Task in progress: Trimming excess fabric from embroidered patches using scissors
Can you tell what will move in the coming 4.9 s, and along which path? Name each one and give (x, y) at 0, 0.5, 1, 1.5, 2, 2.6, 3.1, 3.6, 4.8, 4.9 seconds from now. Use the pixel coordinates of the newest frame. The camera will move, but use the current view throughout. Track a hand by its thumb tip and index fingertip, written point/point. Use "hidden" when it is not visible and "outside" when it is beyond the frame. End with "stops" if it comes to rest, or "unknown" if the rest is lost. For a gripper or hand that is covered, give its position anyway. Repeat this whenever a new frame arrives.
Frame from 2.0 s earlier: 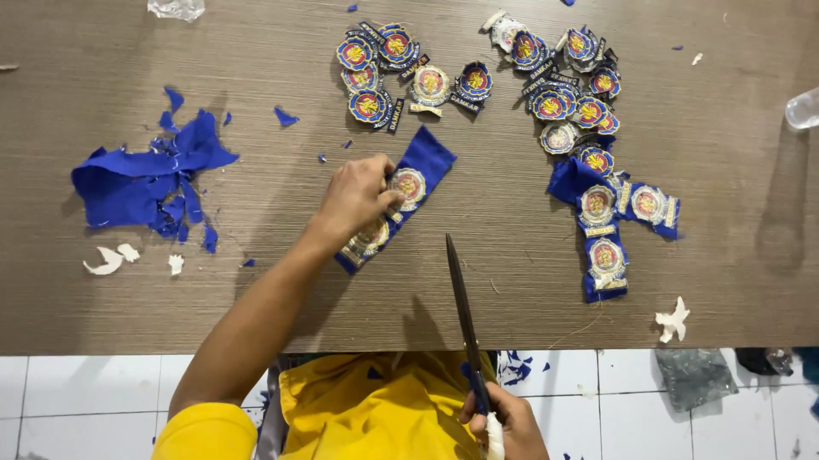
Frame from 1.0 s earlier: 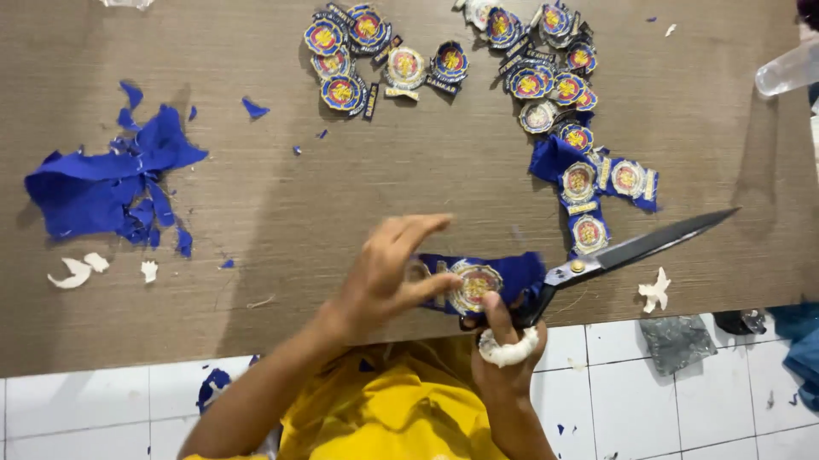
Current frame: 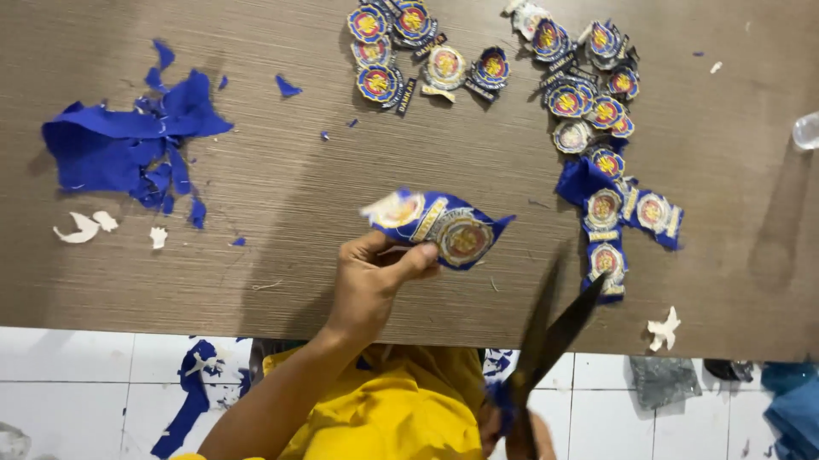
large black scissors: (527, 371) (471, 354) (464, 346) (460, 336) (458, 337) (447, 333) (454, 338) (466, 334) (472, 339) (472, 340)
blue fabric strip with two embroidered patches: (438, 227) (431, 232) (423, 242) (415, 240) (412, 238) (410, 243) (450, 252) (446, 259) (444, 277) (443, 278)
left hand: (432, 251)/(429, 250) (436, 264)/(429, 267) (437, 275)/(428, 282) (436, 276)/(423, 285) (432, 274)/(422, 280) (425, 273)/(419, 275) (390, 315)/(380, 317) (453, 289)/(437, 271) (454, 300)/(438, 282) (454, 299)/(439, 275)
right hand: (509, 448)/(491, 433) (480, 408)/(458, 412) (477, 433)/(460, 413) (473, 430)/(462, 412) (469, 424)/(453, 399) (464, 427)/(443, 409) (462, 431)/(445, 409) (480, 441)/(446, 415) (473, 441)/(447, 411) (467, 437)/(448, 413)

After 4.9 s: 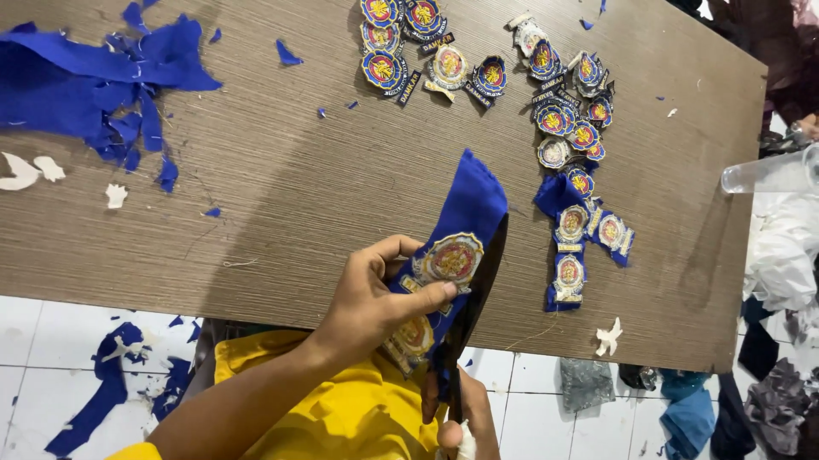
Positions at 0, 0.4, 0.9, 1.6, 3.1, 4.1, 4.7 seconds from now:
large black scissors: (461, 332) (463, 332) (471, 332) (470, 332) (505, 308) (478, 373) (466, 362)
blue fabric strip with two embroidered patches: (445, 268) (442, 272) (448, 273) (441, 277) (463, 298) (441, 276) (428, 280)
left hand: (455, 290)/(441, 265) (450, 285)/(437, 252) (465, 288)/(464, 280) (457, 287)/(457, 283) (480, 298)/(481, 303) (458, 289)/(450, 259) (448, 292)/(417, 243)
right hand: (460, 424)/(426, 404) (455, 419)/(432, 403) (462, 424)/(429, 405) (455, 422)/(430, 409) (442, 410)/(450, 366) (458, 422)/(467, 441) (490, 446)/(462, 444)

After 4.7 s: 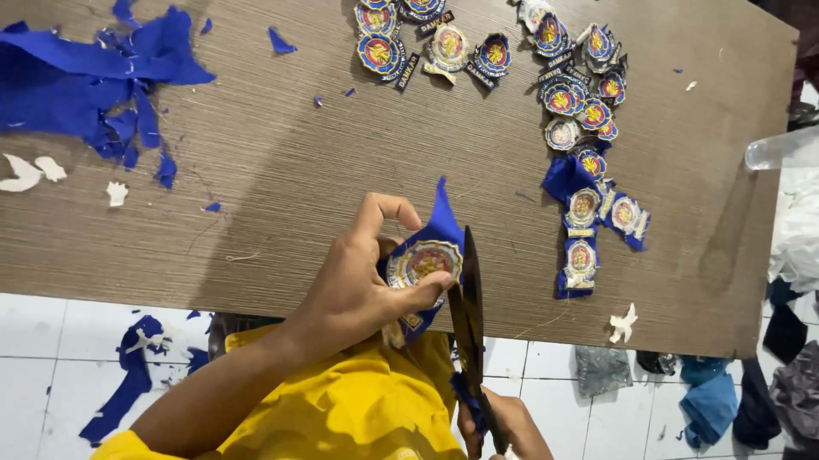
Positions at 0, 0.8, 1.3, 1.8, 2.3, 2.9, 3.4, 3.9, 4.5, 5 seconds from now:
large black scissors: (470, 351) (464, 337) (464, 323) (468, 326) (462, 334) (460, 338) (463, 338) (458, 327) (456, 327) (452, 334)
blue fabric strip with two embroidered patches: (425, 270) (420, 266) (434, 261) (440, 263) (412, 279) (418, 280) (413, 280) (422, 276) (418, 276) (398, 290)
left hand: (446, 282)/(413, 232) (436, 286)/(408, 228) (452, 279)/(405, 232) (455, 280)/(411, 231) (430, 296)/(422, 216) (437, 293)/(427, 212) (430, 297)/(428, 213) (434, 289)/(429, 207) (433, 287)/(424, 204) (414, 303)/(432, 207)
right hand: (493, 437)/(468, 433) (463, 395)/(466, 423) (461, 414)/(446, 404) (471, 417)/(451, 410) (466, 423)/(460, 424) (465, 432)/(441, 424) (464, 427)/(452, 421) (462, 411)/(440, 401) (458, 425)/(440, 403) (458, 432)/(448, 416)

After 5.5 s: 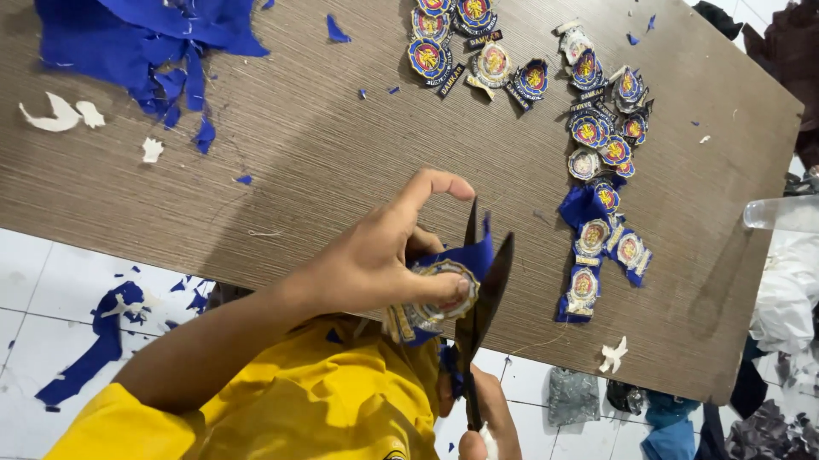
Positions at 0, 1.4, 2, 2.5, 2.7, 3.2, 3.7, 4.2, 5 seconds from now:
large black scissors: (470, 335) (475, 332) (475, 356) (476, 363) (475, 361) (471, 354) (473, 346) stops
blue fabric strip with two embroidered patches: (438, 289) (442, 276) (408, 298) (398, 303) (397, 302) (394, 298) (414, 309) (409, 309) (393, 290)
left hand: (460, 291)/(469, 204) (455, 273)/(456, 267) (427, 302)/(411, 300) (426, 310)/(400, 302) (424, 309)/(398, 299) (415, 303)/(403, 300) (446, 313)/(431, 316) (448, 312)/(435, 314) (425, 298)/(412, 285)
right hand: (474, 422)/(437, 383) (488, 432)/(447, 413) (505, 442)/(473, 439) (486, 441)/(484, 443) (506, 448)/(484, 442) (495, 440)/(482, 439) (492, 430)/(445, 408) (489, 426)/(455, 422) (481, 426)/(468, 427)

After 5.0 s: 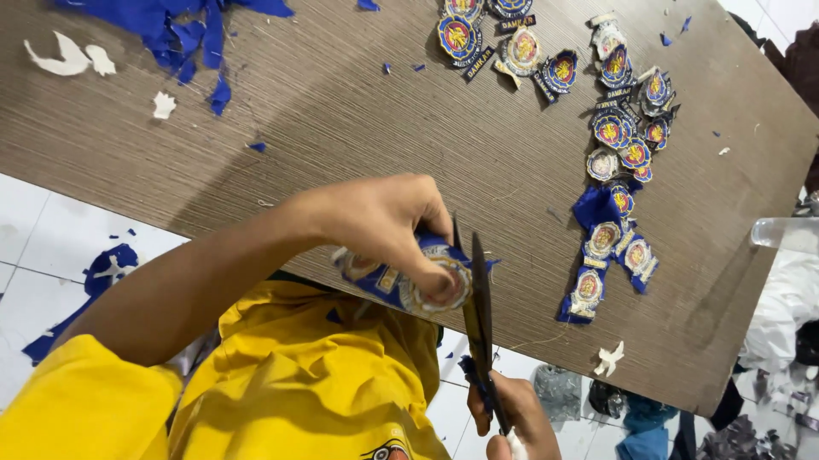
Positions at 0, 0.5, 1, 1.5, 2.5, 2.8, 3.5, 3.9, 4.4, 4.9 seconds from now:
large black scissors: (480, 340) (478, 311) (466, 309) (463, 311) (469, 315) stops
blue fabric strip with two embroidered patches: (409, 275) (444, 231) (412, 218) (400, 210) (409, 210) (413, 212) (409, 225) (410, 225) (412, 224) (417, 222)
left hand: (443, 285)/(430, 272) (433, 260)/(450, 241) (446, 253)/(425, 228) (445, 254)/(431, 229) (450, 255)/(441, 234) (449, 256)/(439, 220) (461, 262)/(446, 235) (459, 262)/(448, 235) (462, 262)/(448, 232) (462, 269)/(451, 239)
right hand: (490, 419)/(472, 419) (493, 418)/(454, 393) (476, 414)/(441, 389) (469, 412)/(436, 385) (479, 416)/(447, 395) (477, 414)/(452, 396) (472, 406)/(440, 380) (471, 402)/(444, 380) (470, 402)/(444, 380) (476, 408)/(445, 384)

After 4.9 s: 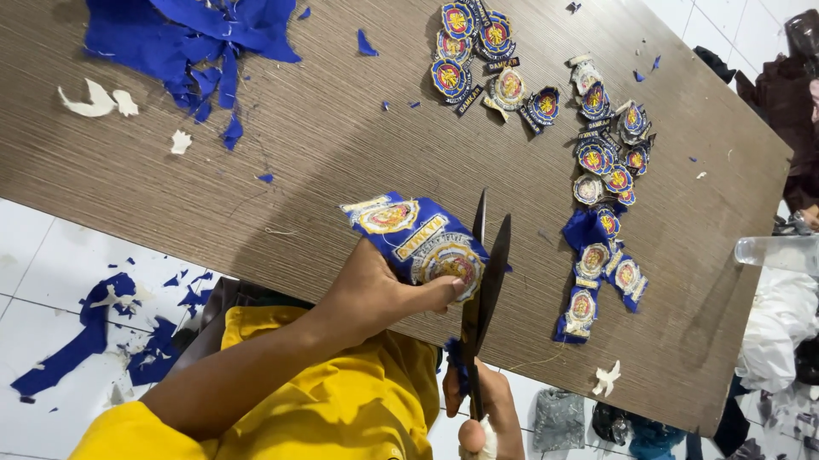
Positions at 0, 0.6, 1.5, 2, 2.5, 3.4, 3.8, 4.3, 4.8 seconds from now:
large black scissors: (472, 327) (473, 330) (471, 330) (472, 331) (470, 329) (469, 324) (470, 323) (468, 311) (458, 332)
blue fabric strip with two embroidered patches: (418, 243) (420, 245) (420, 244) (421, 245) (420, 245) (425, 260) (421, 259) (425, 257) (400, 216)
left hand: (461, 287)/(451, 259) (462, 288)/(451, 264) (460, 284)/(450, 268) (460, 285)/(449, 263) (459, 281)/(447, 265) (465, 273)/(460, 268) (464, 274)/(454, 271) (463, 269)/(458, 271) (425, 240)/(415, 218)
right hand: (477, 418)/(447, 399) (479, 416)/(445, 402) (479, 420)/(451, 409) (479, 417)/(449, 408) (479, 417)/(452, 405) (472, 420)/(451, 349) (478, 414)/(443, 394) (452, 398)/(448, 388) (467, 423)/(438, 406)

